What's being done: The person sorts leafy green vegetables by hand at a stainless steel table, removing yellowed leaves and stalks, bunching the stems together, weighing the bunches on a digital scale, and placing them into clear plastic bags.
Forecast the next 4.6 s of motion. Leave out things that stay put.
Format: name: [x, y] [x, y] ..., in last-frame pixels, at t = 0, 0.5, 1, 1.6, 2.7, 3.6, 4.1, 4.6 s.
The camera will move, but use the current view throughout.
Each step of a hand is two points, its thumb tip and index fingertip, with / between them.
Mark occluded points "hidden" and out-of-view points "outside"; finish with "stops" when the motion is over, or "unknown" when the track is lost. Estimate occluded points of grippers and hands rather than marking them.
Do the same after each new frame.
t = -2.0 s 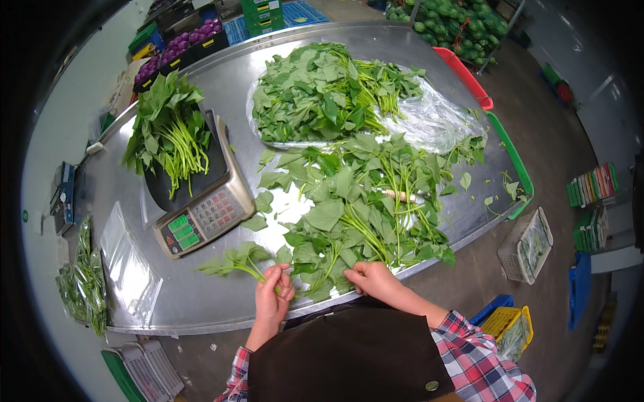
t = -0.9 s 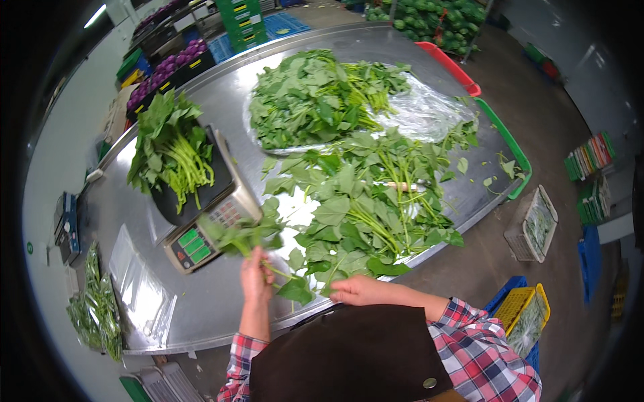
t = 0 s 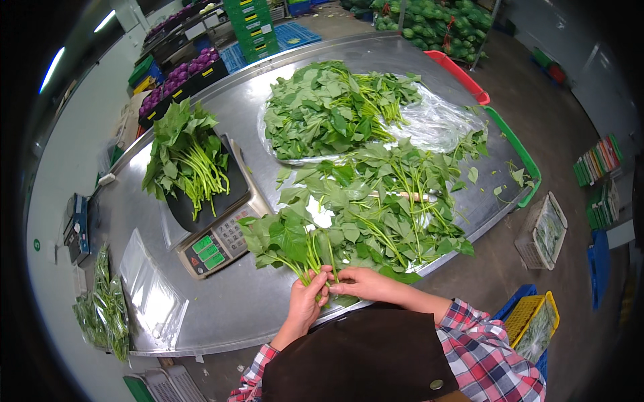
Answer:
small bunch of leafy greens: [290, 246] [262, 248] [295, 251] [268, 234] [284, 251] [269, 248] [253, 250] [235, 263]
left hand: [321, 272]/[325, 269] [292, 267]/[291, 273] [300, 270]/[302, 275] [281, 251]/[286, 246] [301, 272]/[316, 271] [300, 276]/[307, 275] [264, 271]/[275, 268] [265, 267]/[274, 263]
right hand: [332, 286]/[339, 281] [348, 276]/[358, 272] [327, 279]/[327, 278] [412, 213]/[414, 219] [310, 256]/[307, 262] [301, 264]/[301, 262] [315, 283]/[297, 264] [303, 288]/[305, 269]

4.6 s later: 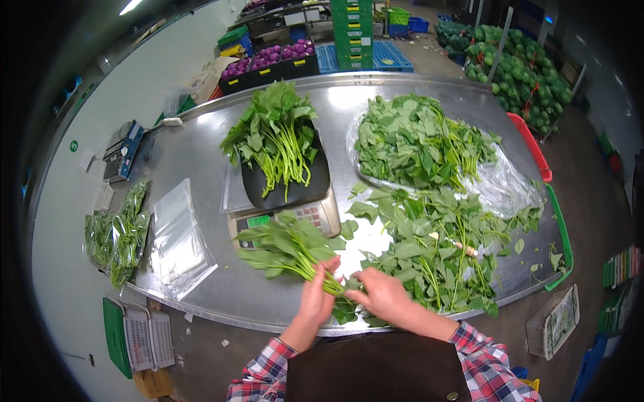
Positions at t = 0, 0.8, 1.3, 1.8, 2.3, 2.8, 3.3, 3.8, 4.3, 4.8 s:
black flexible plastic sheet: [284, 169] [284, 169] [284, 169] [284, 169] [284, 169] [259, 254] [247, 292] [254, 293] [256, 289] [261, 283]
large bunch of leafy greens: [275, 136] [275, 136] [275, 136] [275, 136] [275, 136] [269, 212] [265, 278] [262, 277] [268, 288] [261, 283]
small bunch of leafy greens: [292, 251] [286, 133] hidden hidden hidden hidden hidden hidden hidden hidden
left hand: [319, 265]/[328, 264] [301, 302]/[315, 300] [312, 314]/[308, 308] [326, 321]/[331, 319] [251, 193]/[247, 191] [239, 225]/[242, 219] [245, 280]/[242, 269] [254, 284]/[253, 268] [266, 294]/[268, 281] [249, 325]/[251, 315]
right hand: [349, 297]/[356, 280] [284, 159]/[296, 155] [295, 246]/[301, 238] [361, 327]/[353, 312] [353, 156]/[329, 148] [293, 290]/[288, 285] [248, 331]/[254, 328] [249, 331]/[255, 328] [261, 296]/[246, 264] [296, 298]/[285, 274]

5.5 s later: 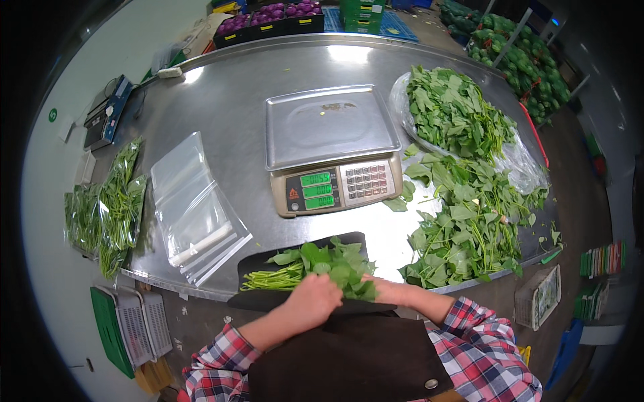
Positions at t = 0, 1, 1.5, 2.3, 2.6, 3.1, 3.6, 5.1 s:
black flexible plastic sheet: [300, 276] [313, 288] [338, 276] [301, 258] [287, 256] [275, 237] [279, 179] [286, 268]
large bunch of leafy greens: [317, 269] [302, 303] hidden hidden hidden hidden hidden [246, 284]
clear plastic bag: [191, 201] [191, 201] [191, 201] [212, 217] [213, 215] [209, 218] [240, 153] [274, 276]
left hand: [337, 304]/[332, 297] [311, 326]/[318, 307] [284, 267]/[279, 259] [235, 234]/[233, 232] [209, 221]/[210, 222] [257, 262]/[253, 257] [252, 263]/[237, 247] [205, 295]/[202, 254]
right hand: [361, 298]/[347, 288] [336, 288]/[338, 273] [348, 297]/[369, 273] [310, 288]/[321, 250] [289, 274]/[284, 218] [271, 252]/[274, 214] [279, 198]/[288, 178] [269, 261]/[249, 244]

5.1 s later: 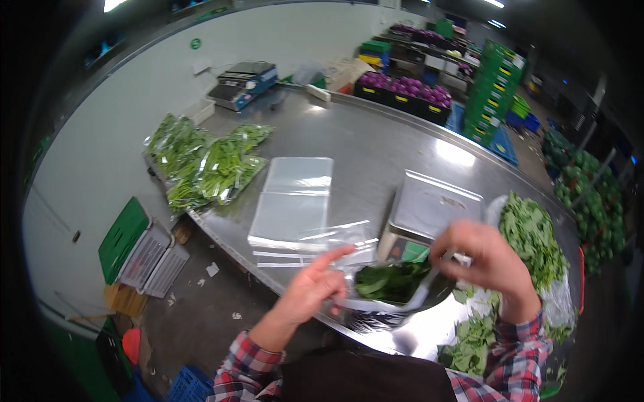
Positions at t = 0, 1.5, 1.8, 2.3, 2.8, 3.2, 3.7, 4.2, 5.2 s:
black flexible plastic sheet: [397, 291] [470, 213] stops
large bunch of leafy greens: [385, 283] [371, 278] [356, 263] [335, 294] [332, 296] [332, 296] [332, 296] [336, 298] [342, 294]
clear plastic bag: [374, 296] [370, 278] [354, 257] [332, 295] [337, 299] [337, 296] [331, 295] [335, 288] [341, 292]
left hand: [341, 277]/[349, 249] [340, 238]/[343, 232] [301, 206]/[304, 204] [282, 345]/[286, 342] [301, 348]/[310, 353] [302, 346]/[307, 351] [273, 335]/[267, 319] [293, 332]/[298, 330] [297, 312]/[303, 298]
right hand: [440, 267]/[436, 253] [425, 246]/[418, 247] [400, 236]/[396, 233] [389, 366]/[386, 359] [404, 348]/[405, 354] [302, 364]/[304, 361] outside/[404, 399] [374, 327]/[370, 328] [376, 297]/[366, 305]

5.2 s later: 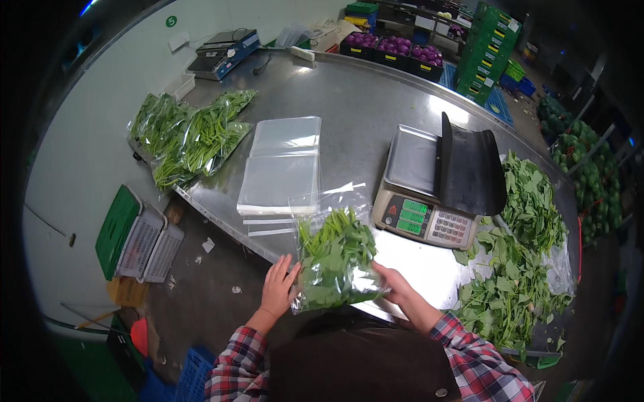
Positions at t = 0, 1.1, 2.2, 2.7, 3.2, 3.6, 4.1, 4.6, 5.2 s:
large bunch of leafy greens: [337, 259] [332, 243] hidden [501, 202] stops
clear plastic bag: [337, 256] [331, 246] hidden [501, 202] stops
a few leafy stems: hidden hidden hidden [507, 307] [485, 289] [490, 296] [518, 273] [526, 297] [510, 301]
left hand: [293, 282]/[298, 266] [308, 251]/[310, 248] [414, 304]/[417, 307] [490, 310]/[488, 308] [469, 288]/[471, 287] [464, 291]/[464, 294] [502, 279]/[503, 284] [504, 303]/[503, 306] [497, 314]/[498, 318]
right hand: [374, 260]/[364, 269] [357, 293]/[357, 287] [492, 325]/[493, 324] [492, 321]/[491, 321] [490, 320]/[490, 314] [485, 308]/[484, 311] [527, 298]/[526, 300] [511, 328]/[512, 324] [494, 328]/[490, 331]

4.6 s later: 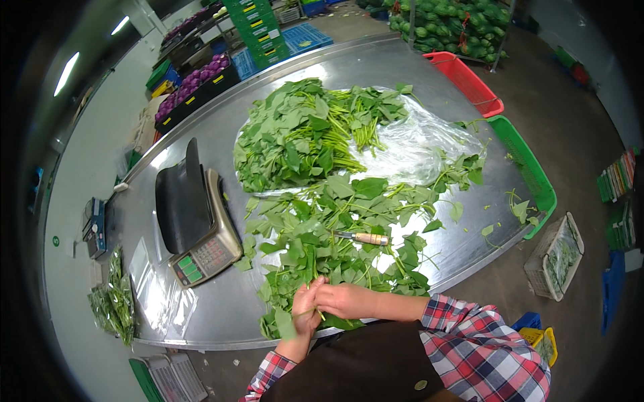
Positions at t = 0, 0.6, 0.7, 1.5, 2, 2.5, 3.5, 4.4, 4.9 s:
a few leafy stems: [310, 266] [283, 289] [263, 287] [176, 188] [177, 193] stops
thick handful of leafy stems: hidden hidden hidden [353, 107] [361, 107] [364, 106] [283, 328] [241, 320] [222, 303]
left hand: [314, 276]/[324, 276] [294, 304]/[304, 304] [279, 302]/[288, 304] [189, 218]/[175, 211] [292, 291]/[293, 287] [292, 283]/[294, 280] [307, 341]/[324, 330] [282, 308]/[283, 297] [261, 288]/[255, 277]
right hand: [321, 311]/[317, 307] [311, 315]/[322, 315] [310, 329]/[314, 324] [339, 235]/[339, 232] [356, 140]/[370, 137] [385, 129]/[390, 122] [307, 311]/[294, 304] [362, 240]/[366, 237] [361, 240]/[364, 229]

